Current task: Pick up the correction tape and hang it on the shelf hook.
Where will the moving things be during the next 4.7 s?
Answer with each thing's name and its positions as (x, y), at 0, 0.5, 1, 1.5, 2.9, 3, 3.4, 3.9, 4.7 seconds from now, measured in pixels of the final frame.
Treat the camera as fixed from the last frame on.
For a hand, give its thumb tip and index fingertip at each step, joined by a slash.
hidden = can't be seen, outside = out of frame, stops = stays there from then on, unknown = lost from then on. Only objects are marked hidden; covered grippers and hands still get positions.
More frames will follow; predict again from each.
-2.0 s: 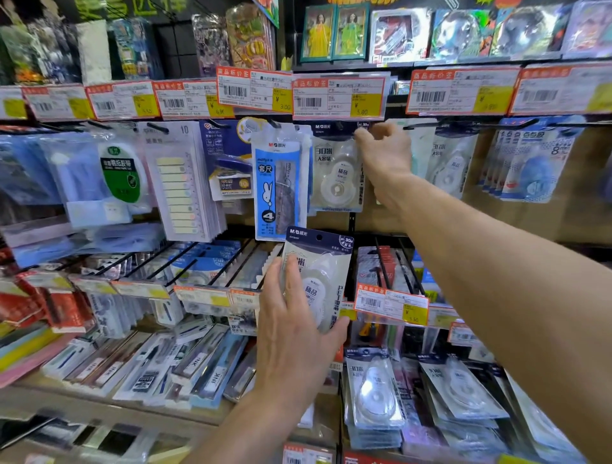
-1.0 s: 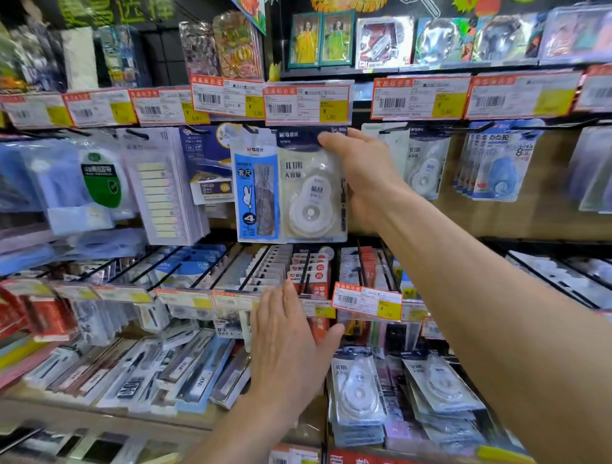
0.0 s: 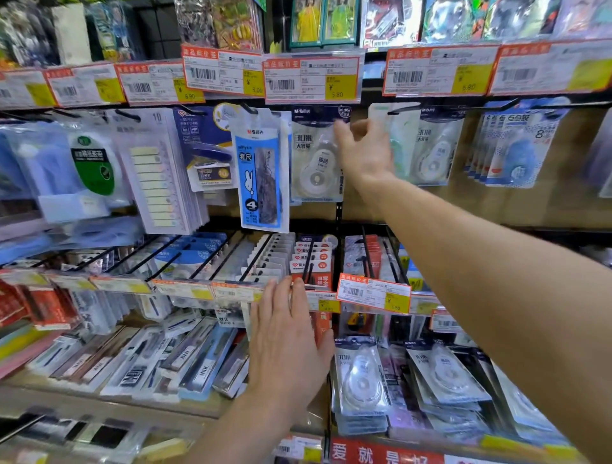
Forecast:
white correction tape pack, navy header: (446, 373) (446, 373) (446, 373) (446, 373) (458, 410) (459, 422) (447, 369) (410, 273) (325, 169)
white correction tape pack, navy header: (361, 376) (361, 376) (361, 376) (361, 376) (372, 403) (364, 404) (333, 344) (321, 276) (279, 271)
left hand: (333, 318)/(295, 268) (352, 330)/(325, 289) (395, 402)/(372, 363) (400, 387)/(362, 357) (405, 453)/(353, 369) (397, 456)/(340, 369) (376, 398)/(308, 312) (367, 317)/(291, 245) (321, 301)/(242, 243)
right hand: (337, 118)/(348, 129) (377, 281)/(375, 261) (442, 410)/(440, 397) (418, 377)/(437, 358) (431, 417)/(493, 385) (445, 402)/(484, 387) (430, 346)/(457, 350) (411, 217)/(412, 255) (332, 132)/(332, 120)

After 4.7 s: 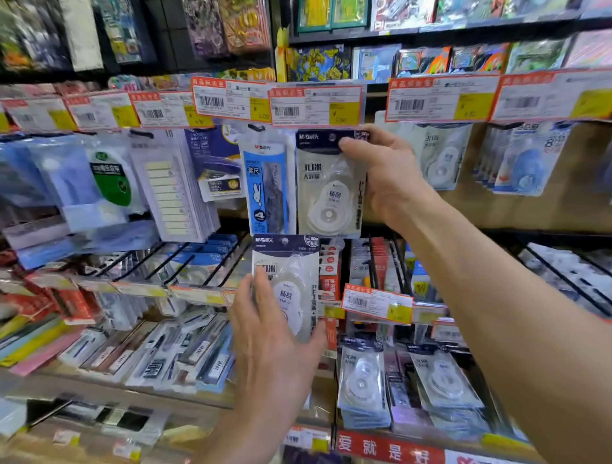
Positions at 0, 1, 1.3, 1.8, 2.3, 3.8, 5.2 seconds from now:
white correction tape pack, navy header: (331, 184) (318, 181) (318, 180) (312, 184) (322, 176) hidden hidden
white correction tape pack, navy header: (286, 285) (277, 292) (277, 292) (269, 295) (267, 294) (331, 183) (323, 169)
left hand: (326, 314)/(252, 260) (317, 322)/(242, 268) (317, 322)/(244, 266) (309, 325)/(235, 271) (305, 327)/(233, 270) (345, 316)/(298, 267) (345, 329)/(307, 281)
right hand: (338, 150)/(337, 140) (314, 121)/(319, 116) (315, 119)/(316, 116) (315, 116)/(315, 114) (329, 121)/(342, 120) (328, 145)/(334, 127) (316, 162)/(337, 119)

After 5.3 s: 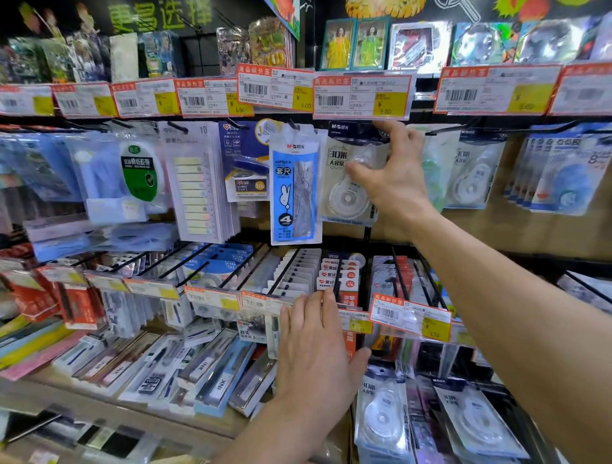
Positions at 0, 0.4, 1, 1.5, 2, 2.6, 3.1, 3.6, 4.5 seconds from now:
white correction tape pack, navy header: (477, 420) (477, 420) (477, 420) (477, 420) (477, 420) (504, 447) (511, 412) (455, 307) (363, 184)
white correction tape pack, navy header: (383, 413) (383, 413) (383, 413) (383, 413) (383, 413) (403, 410) (391, 405) (344, 340) (310, 315)
left hand: (372, 341)/(330, 285) (367, 340)/(330, 283) (410, 415)/(387, 368) (424, 421)/(386, 386) (413, 432)/(373, 391) (431, 459)/(375, 377) (436, 461)/(357, 356) (391, 383)/(303, 301) (354, 351)/(266, 281)
right hand: (348, 163)/(370, 123) (361, 180)/(378, 134) (474, 432)/(480, 442) (449, 407)/(474, 399) (442, 416)/(471, 403) (471, 460)/(544, 420) (484, 377)/(516, 379) (448, 255)/(451, 288) (369, 132)/(372, 126)

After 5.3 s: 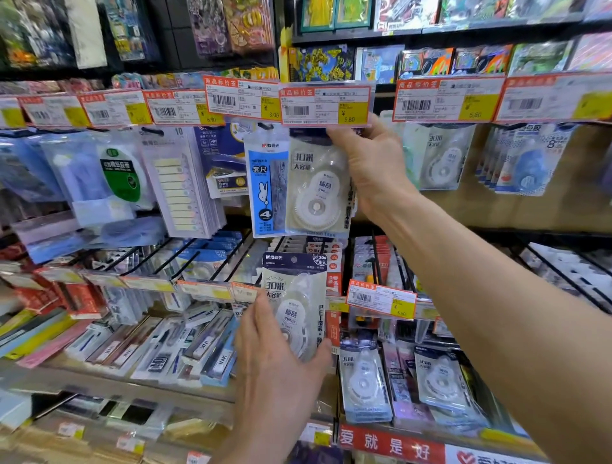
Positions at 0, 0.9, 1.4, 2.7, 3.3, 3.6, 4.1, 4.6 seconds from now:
white correction tape pack, navy header: (319, 184) (326, 176) (332, 164) hidden hidden hidden hidden hidden
white correction tape pack, navy header: (294, 304) (299, 282) (338, 238) (322, 184) (323, 183) (322, 184) (327, 186) (330, 185)
left hand: (331, 332)/(255, 278) (338, 315)/(259, 256) (375, 276)/(300, 215) (338, 308)/(310, 281) (337, 307)/(311, 278) (338, 307)/(309, 274) (353, 248)/(285, 207) (345, 232)/(287, 192)
right hand: (324, 129)/(327, 122) (345, 121)/(365, 127) (341, 197)/(343, 200) (320, 125)/(330, 112) (327, 120)/(328, 100) (320, 129)/(325, 110) (328, 133)/(340, 129) (338, 156)/(335, 128)

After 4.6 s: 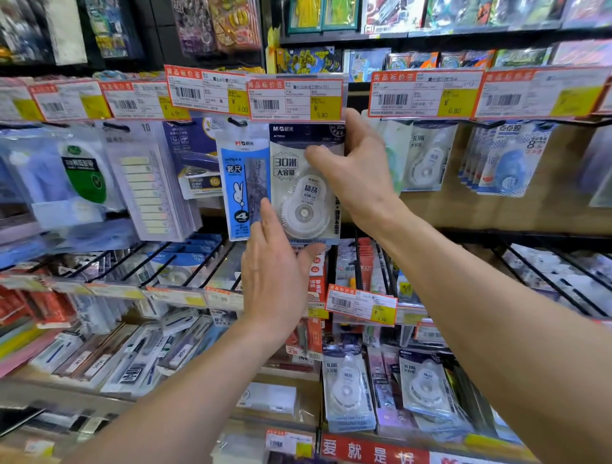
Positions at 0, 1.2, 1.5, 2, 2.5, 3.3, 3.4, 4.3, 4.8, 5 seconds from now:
left hand: (322, 235)/(261, 192) (324, 227)/(262, 181) (323, 228)/(263, 181) (312, 227)/(259, 181) (313, 228)/(261, 184) (299, 282)/(282, 250) (308, 308)/(297, 277) (360, 441)/(350, 408) (366, 417)/(347, 384) (375, 391)/(341, 365)
right hand: (314, 154)/(310, 125) (305, 145)/(307, 120) (310, 144)/(304, 121) (305, 124)/(307, 112) (287, 129)/(296, 115) (335, 264)/(341, 231) (352, 299)/(353, 277) (442, 451)/(442, 432) (432, 406)/(446, 393) (406, 383)/(439, 371)

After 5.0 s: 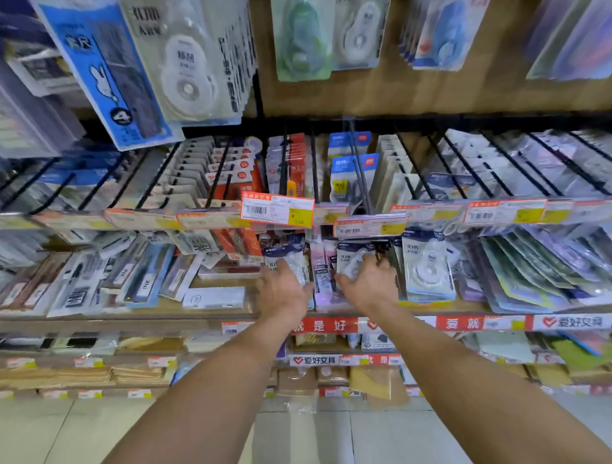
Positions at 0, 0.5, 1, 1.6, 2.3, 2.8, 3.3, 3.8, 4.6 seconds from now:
white correction tape pack, navy header: (353, 260) (353, 260) (360, 274) (366, 308) (422, 242) (477, 199) (474, 180) (455, 158) (408, 60)
white correction tape pack, navy header: (289, 260) (289, 260) (294, 265) (291, 298) (298, 269) (359, 216) (361, 196) (355, 195) (320, 190)
left hand: (310, 282)/(280, 265) (316, 288)/(278, 268) (317, 291)/(275, 255) (319, 331)/(262, 281) (347, 322)/(268, 248) (409, 267)/(329, 186) (398, 248)/(337, 176) (392, 241)/(331, 177) (372, 227)/(293, 170)
right hand: (338, 272)/(369, 258) (338, 283)/(367, 258) (332, 300)/(385, 259) (358, 293)/(393, 295) (408, 217)/(431, 223) (494, 151)/(492, 178) (483, 134)/(498, 145) (482, 90)/(488, 130) outside

